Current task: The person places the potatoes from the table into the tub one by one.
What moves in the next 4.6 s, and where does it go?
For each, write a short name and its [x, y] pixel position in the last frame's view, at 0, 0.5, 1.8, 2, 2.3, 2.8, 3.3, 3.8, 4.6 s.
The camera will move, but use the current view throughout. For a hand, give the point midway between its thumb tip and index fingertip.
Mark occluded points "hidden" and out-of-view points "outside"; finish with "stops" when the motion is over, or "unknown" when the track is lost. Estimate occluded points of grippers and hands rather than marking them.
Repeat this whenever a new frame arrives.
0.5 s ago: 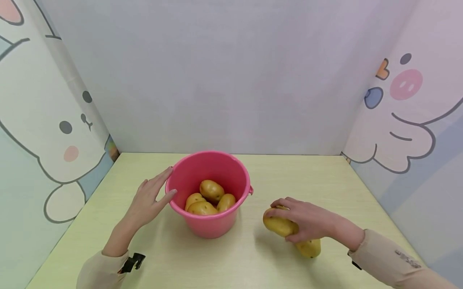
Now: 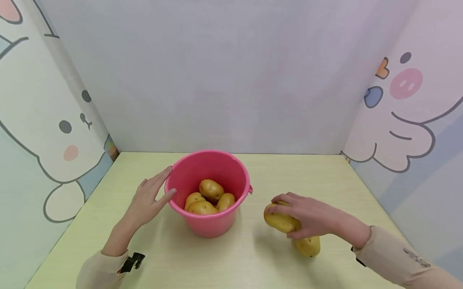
yellow potato: [281, 218] [282, 206] [276, 177] [273, 174] [268, 169] [257, 165] [242, 160] [225, 161] [211, 162]
right hand: [278, 228] [280, 216] [273, 186] [269, 182] [263, 177] [253, 171] [237, 167] [220, 168] [206, 168]

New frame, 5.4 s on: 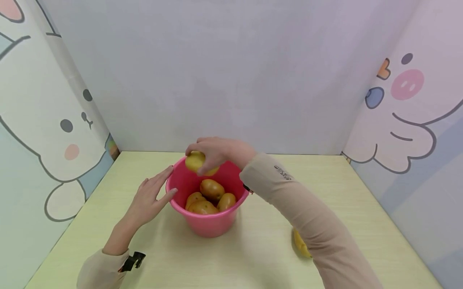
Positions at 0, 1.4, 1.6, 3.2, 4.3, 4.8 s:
yellow potato: [200, 164] [198, 189] stops
right hand: [191, 167] [197, 167] [200, 166] [234, 169] [263, 185] [278, 199]

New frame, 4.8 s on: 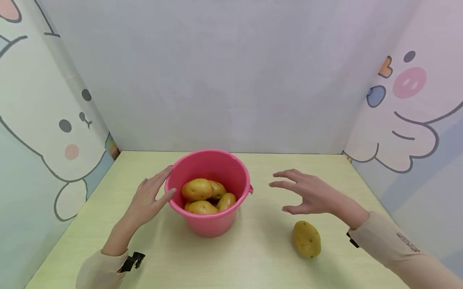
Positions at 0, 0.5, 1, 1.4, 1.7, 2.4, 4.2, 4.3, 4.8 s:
yellow potato: [307, 239] [307, 239] [307, 239] [307, 239] [307, 239] [306, 241] [300, 229] [300, 227] [299, 218]
right hand: [278, 199] [289, 215] [295, 235] [297, 248] [299, 252] [302, 253] [294, 238] [294, 236] [293, 229]

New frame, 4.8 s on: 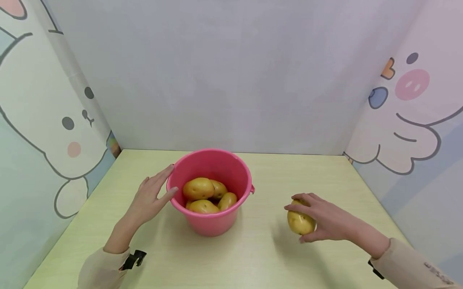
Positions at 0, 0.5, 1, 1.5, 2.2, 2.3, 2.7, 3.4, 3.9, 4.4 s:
yellow potato: [302, 218] [302, 206] [301, 191] [293, 179] [273, 171] [270, 169] [258, 163] [230, 154] [211, 154] [201, 154]
right hand: [294, 229] [294, 218] [293, 203] [285, 192] [265, 183] [261, 181] [249, 174] [222, 163] [203, 161] [195, 161]

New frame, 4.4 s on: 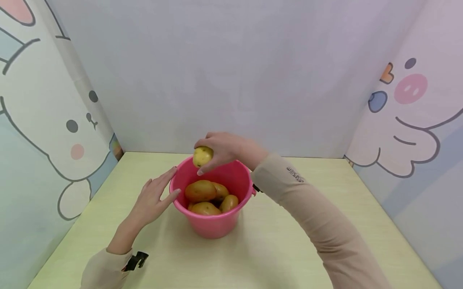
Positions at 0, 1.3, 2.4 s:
yellow potato: [204, 156] [225, 182] [225, 182]

